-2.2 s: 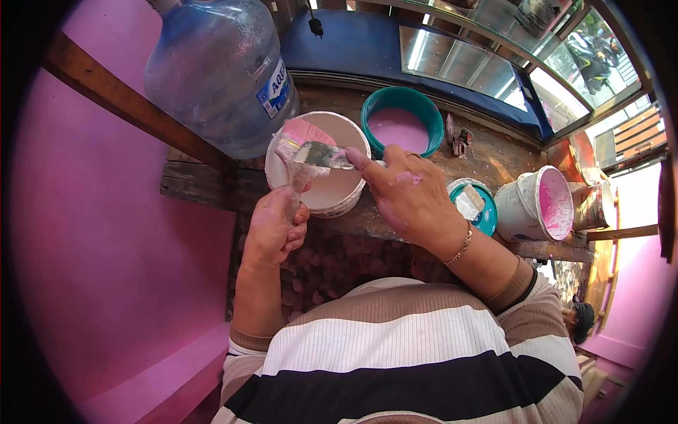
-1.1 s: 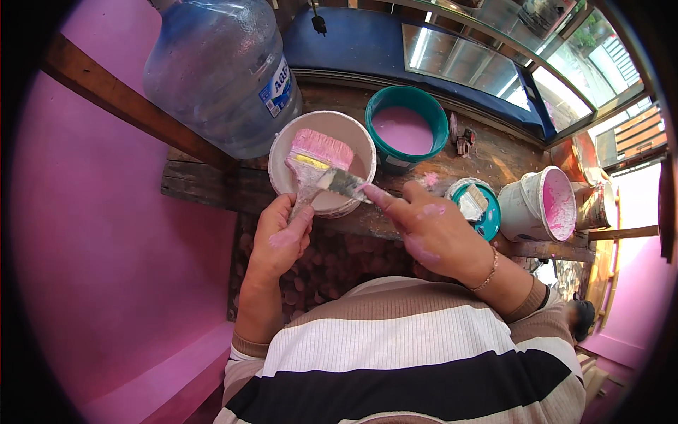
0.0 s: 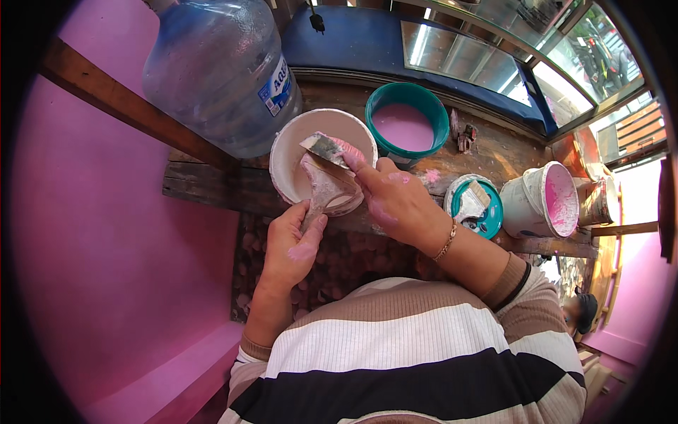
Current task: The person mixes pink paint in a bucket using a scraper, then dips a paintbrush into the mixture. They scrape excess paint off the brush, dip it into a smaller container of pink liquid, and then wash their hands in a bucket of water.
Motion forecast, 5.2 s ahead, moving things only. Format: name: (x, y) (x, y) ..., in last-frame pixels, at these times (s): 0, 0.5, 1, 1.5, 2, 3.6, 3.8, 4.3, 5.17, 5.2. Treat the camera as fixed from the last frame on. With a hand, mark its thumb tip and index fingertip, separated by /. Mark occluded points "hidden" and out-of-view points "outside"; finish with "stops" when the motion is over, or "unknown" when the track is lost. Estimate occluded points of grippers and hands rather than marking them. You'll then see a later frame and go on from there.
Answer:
wide pink-stained paintbrush: (327, 182) (319, 175) (318, 184) (314, 187) (258, 186) (407, 117) (417, 104) (424, 127) stops
metal paint scraper: (331, 152) (321, 171) (339, 157) (342, 160) (357, 160) (338, 188) stops
left hand: (323, 221)/(323, 210) (318, 217)/(320, 208) (310, 224)/(314, 219) (304, 228)/(308, 222) (250, 236)/(253, 223) (412, 136)/(415, 128) (410, 114)/(407, 115) (402, 114)/(402, 109) (406, 108)/(388, 112) (408, 108)/(392, 113)
right hand: (372, 195)/(353, 159) (362, 198)/(348, 169) (368, 190)/(354, 165) (372, 189)/(361, 166) (402, 177)/(384, 160) (418, 109)/(423, 110) (443, 110)/(446, 111) (454, 152)/(445, 131) (457, 144)/(448, 126) (457, 142)/(447, 124)

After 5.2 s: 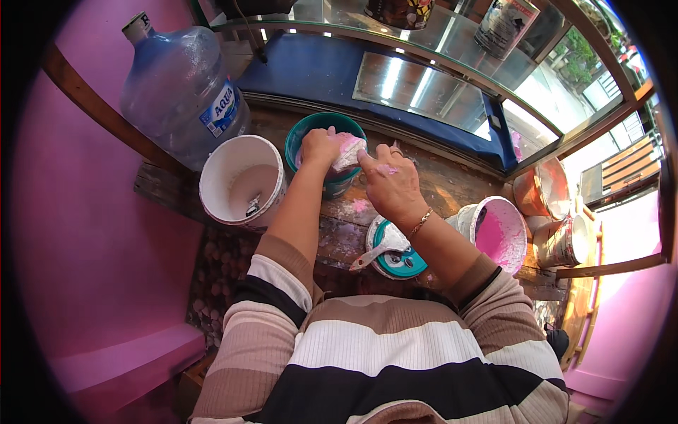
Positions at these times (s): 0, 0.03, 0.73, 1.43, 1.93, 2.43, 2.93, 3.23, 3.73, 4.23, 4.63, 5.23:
wide pink-stained paintbrush: (350, 154) (350, 152) (344, 151) (345, 152) (338, 146) (351, 140) (349, 144) (348, 143) (348, 151) (351, 137) (352, 147) (346, 137)
left hand: (343, 135)/(328, 138) (345, 135)/(331, 139) (340, 123)/(339, 130) (336, 152)/(339, 155) (327, 131)/(330, 135) (330, 117)/(332, 118) (336, 115)/(335, 116) (332, 114)/(335, 112) (335, 121)/(331, 130) (328, 113)/(338, 124) (332, 119)/(332, 137) (324, 114)/(332, 128)
right hand: (373, 171)/(365, 153) (374, 169)/(365, 151) (372, 166)/(360, 149) (359, 144)/(362, 146) (363, 137)/(365, 137) (370, 148)/(368, 148) (362, 159)/(364, 160) (363, 162)/(367, 159) (357, 170)/(368, 165) (361, 162)/(371, 159) (357, 169)/(367, 169) (355, 159)/(366, 157)

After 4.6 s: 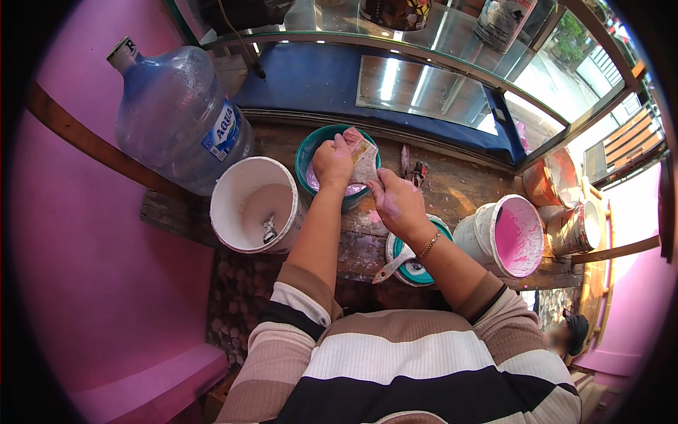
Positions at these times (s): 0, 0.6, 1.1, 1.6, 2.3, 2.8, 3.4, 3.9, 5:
wide pink-stained paintbrush: (362, 159) (356, 150) (356, 147) (362, 149) (363, 156) (354, 158) (365, 153) (369, 153) (352, 173)
left hand: (338, 132)/(340, 150) (329, 127)/(338, 141) (334, 132)/(337, 137) (331, 133)/(338, 140) (337, 130)/(347, 135) (329, 141)/(332, 141) (361, 135)/(351, 149) (370, 148)/(359, 142) (346, 141)/(351, 143)
right hand: (371, 183)/(380, 182) (368, 174)/(378, 169) (366, 172)/(376, 168) (376, 171)/(385, 168) (379, 180)/(386, 170) (380, 188)/(372, 164) (389, 177)/(380, 160) (398, 174)/(387, 160) (352, 151)/(356, 153)

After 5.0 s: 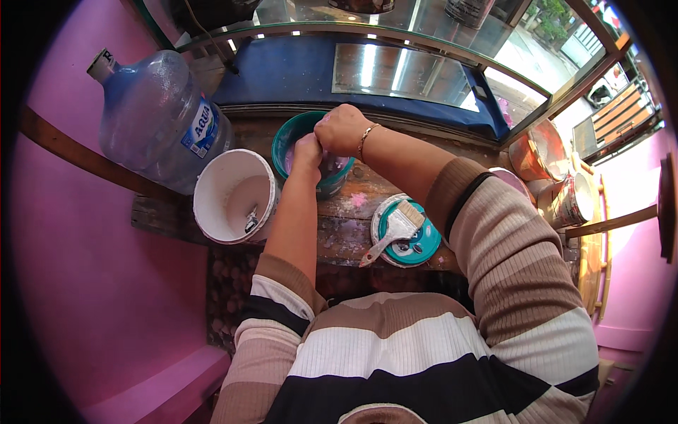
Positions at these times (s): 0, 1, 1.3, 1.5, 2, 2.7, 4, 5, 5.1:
wide pink-stained paintbrush: (329, 158) (325, 142) (327, 141) (324, 134) (341, 141) (346, 129) (346, 161) (348, 162) (345, 156)
left hand: (321, 127)/(327, 129) (305, 122)/(320, 123) (303, 122)/(318, 122) (298, 118)/(316, 113) (314, 117)/(323, 128) (277, 104)/(297, 104) (296, 106)/(309, 111) (277, 107)/(297, 106) (281, 108)/(300, 108)
right hand: (327, 137)/(331, 138) (339, 132)/(338, 132) (338, 130)/(340, 132) (342, 133)/(341, 133) (365, 154)/(367, 151) (377, 156)/(372, 140) (367, 188)/(365, 170) (360, 178)/(366, 197) (360, 176)/(367, 193)

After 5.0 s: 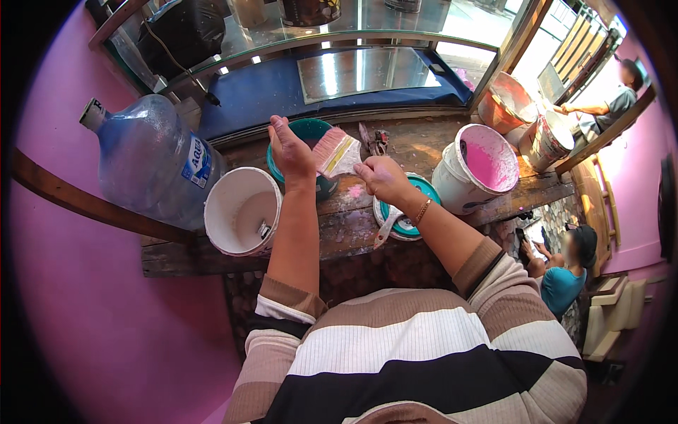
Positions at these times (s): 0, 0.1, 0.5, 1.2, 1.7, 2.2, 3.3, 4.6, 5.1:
wide pink-stained paintbrush: (340, 155) (335, 150) (342, 152) (338, 141) (337, 148) (341, 135) (337, 145) (536, 145) (528, 147)
paint tub with teal lid: (406, 215) (406, 215) (406, 215) (406, 215) (406, 215) (406, 215) (406, 215) (406, 215) (416, 204)
small white paintbrush: (390, 220) (390, 220) (390, 220) (390, 220) (390, 220) (390, 220) (390, 220) (406, 196) (406, 196)
left hand: (267, 118)/(283, 118) (271, 119)/(285, 119) (288, 120)/(290, 125) (290, 127)/(271, 117) (293, 133)/(281, 126) (303, 129)/(287, 122) (300, 133)/(273, 128) (406, 220)/(400, 210) (404, 223)/(395, 206)
right hand: (354, 166)/(363, 182) (354, 164)/(363, 178) (357, 163)/(369, 170) (357, 165)/(364, 163) (359, 166)/(361, 160) (362, 163)/(367, 158) (358, 169)/(358, 157) (533, 176)/(530, 171) (526, 176)/(527, 171)

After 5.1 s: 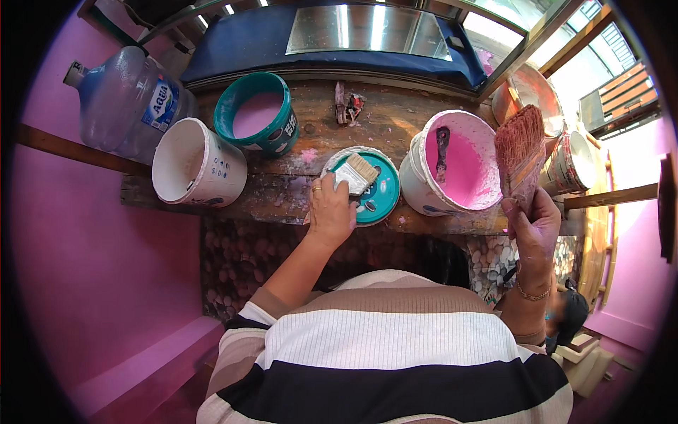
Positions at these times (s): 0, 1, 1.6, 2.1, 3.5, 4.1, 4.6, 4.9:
wide pink-stained paintbrush: (522, 164) (372, 193) (368, 174) (335, 176) (525, 218) (510, 206) (514, 201) (504, 158)
paint tub with teal lid: (366, 189) (356, 188) (312, 190) (285, 189) (337, 178) stops
small white paintbrush: (353, 177) (341, 168) (300, 178) (271, 177) (303, 175) stops
crumpled red and black wrapper: (354, 107) (354, 107) (354, 107) (354, 107) (346, 101) (353, 138) (366, 109) (387, 111)
left hand: (351, 205)/(344, 184) (347, 198)/(341, 173) (303, 205)/(300, 180) (287, 207)/(275, 178) (347, 118)/(338, 98) (349, 144)/(349, 118) (376, 124)/(369, 112) (419, 152)/(421, 155)
right hand: (506, 203)/(511, 196) (389, 225)/(394, 205) (357, 201)/(367, 199) (332, 201)/(340, 199) (513, 240)/(512, 231) (501, 230)/(503, 220) (513, 233)/(512, 222) (515, 210)/(506, 185)

